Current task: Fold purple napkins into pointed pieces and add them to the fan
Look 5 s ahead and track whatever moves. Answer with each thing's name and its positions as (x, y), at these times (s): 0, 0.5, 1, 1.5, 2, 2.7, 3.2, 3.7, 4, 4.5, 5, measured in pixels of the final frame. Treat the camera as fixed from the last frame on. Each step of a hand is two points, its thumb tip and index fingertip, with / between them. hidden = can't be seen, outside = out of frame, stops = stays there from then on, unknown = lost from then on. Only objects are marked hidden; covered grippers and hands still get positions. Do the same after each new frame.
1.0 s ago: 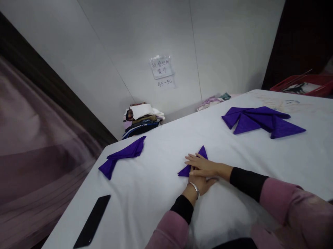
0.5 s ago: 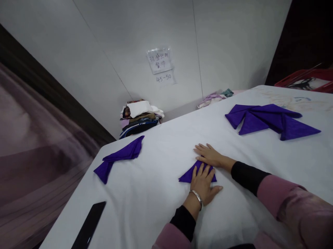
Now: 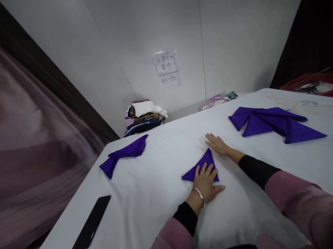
left hand: (225, 188)/(219, 169) (223, 188)/(218, 171) (187, 182)/(184, 178) (191, 182)/(190, 184) (197, 181)/(191, 174) (198, 180)/(194, 179) (198, 181)/(197, 184) (194, 184)/(191, 182) (195, 184)/(194, 187) (193, 186)/(190, 182) (191, 189)/(191, 188)
right hand: (205, 145)/(202, 139) (199, 162)/(195, 154) (198, 164)/(195, 154) (198, 166)/(194, 155) unknown

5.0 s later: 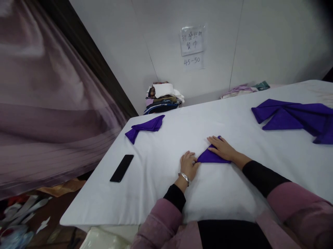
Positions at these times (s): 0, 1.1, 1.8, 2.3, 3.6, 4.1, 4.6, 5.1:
left hand: (198, 163)/(198, 162) (202, 156)/(204, 160) (203, 156)/(201, 155) (204, 155)/(202, 155) (200, 161)/(200, 163) (198, 163)/(199, 163) (198, 165)/(198, 163) (196, 162)/(199, 163)

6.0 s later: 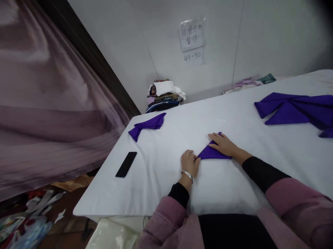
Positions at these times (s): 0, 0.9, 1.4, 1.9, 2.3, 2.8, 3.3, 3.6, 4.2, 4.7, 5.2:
left hand: (198, 159)/(198, 159) (196, 157)/(199, 159) (198, 154)/(198, 158) (196, 153)/(197, 155) (196, 152)/(197, 152) (197, 153)/(196, 155) (197, 154)/(198, 156) (196, 153)/(198, 156) (195, 155)/(196, 151) (222, 160)/(212, 145) (217, 159)/(209, 146)
right hand: (210, 145)/(207, 135) (209, 145)/(207, 135) (209, 145)/(208, 135) (209, 144)/(211, 134) (209, 144)/(211, 134) (210, 144)/(211, 134) (210, 144)/(211, 134) (210, 144)/(211, 134) (210, 144)/(211, 135) (210, 144)/(211, 135) (213, 140)/(214, 131)

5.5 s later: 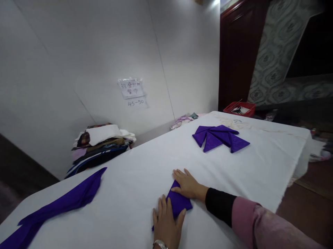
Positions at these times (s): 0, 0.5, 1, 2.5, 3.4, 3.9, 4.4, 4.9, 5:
left hand: (182, 210)/(169, 197) (186, 205)/(173, 191) (187, 205)/(173, 190) (192, 208)/(177, 191) (160, 236)/(153, 223) (159, 230)/(159, 229) (161, 227)/(160, 229) (161, 225)/(162, 227) (162, 222)/(162, 222)
right hand: (172, 190)/(172, 174) (174, 187)/(171, 174) (174, 184)/(174, 170) (177, 198)/(174, 185) unknown

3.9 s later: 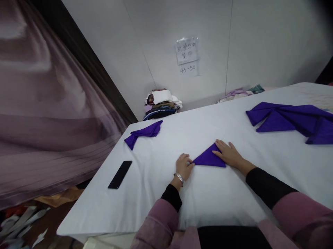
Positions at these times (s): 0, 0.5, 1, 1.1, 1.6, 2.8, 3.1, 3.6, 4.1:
left hand: (193, 164)/(193, 164) (194, 163)/(194, 164) (195, 163)/(195, 164) (196, 161)/(196, 161) (199, 159)/(198, 162) (192, 157)/(191, 158) (189, 157)/(188, 160) (204, 161)/(202, 152) (197, 163)/(202, 152)

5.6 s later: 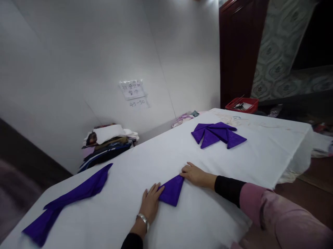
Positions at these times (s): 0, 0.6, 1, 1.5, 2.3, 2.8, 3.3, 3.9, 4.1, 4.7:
purple napkin folded into a triangle: (169, 191) (174, 191) (173, 194) (173, 194) (177, 195) stops
left hand: (154, 200)/(165, 186) (179, 198)/(173, 184) (182, 200)/(175, 185) (155, 202)/(152, 195) (155, 206)/(155, 206) (155, 208)/(155, 208) (151, 211)/(154, 208) (150, 211)/(154, 207) (154, 206)/(155, 202) (156, 205)/(156, 203)
right hand: (185, 176)/(181, 177) (187, 178)/(180, 177) (182, 184)/(175, 178) (179, 193)/(174, 182) (181, 192)/(176, 181) stops

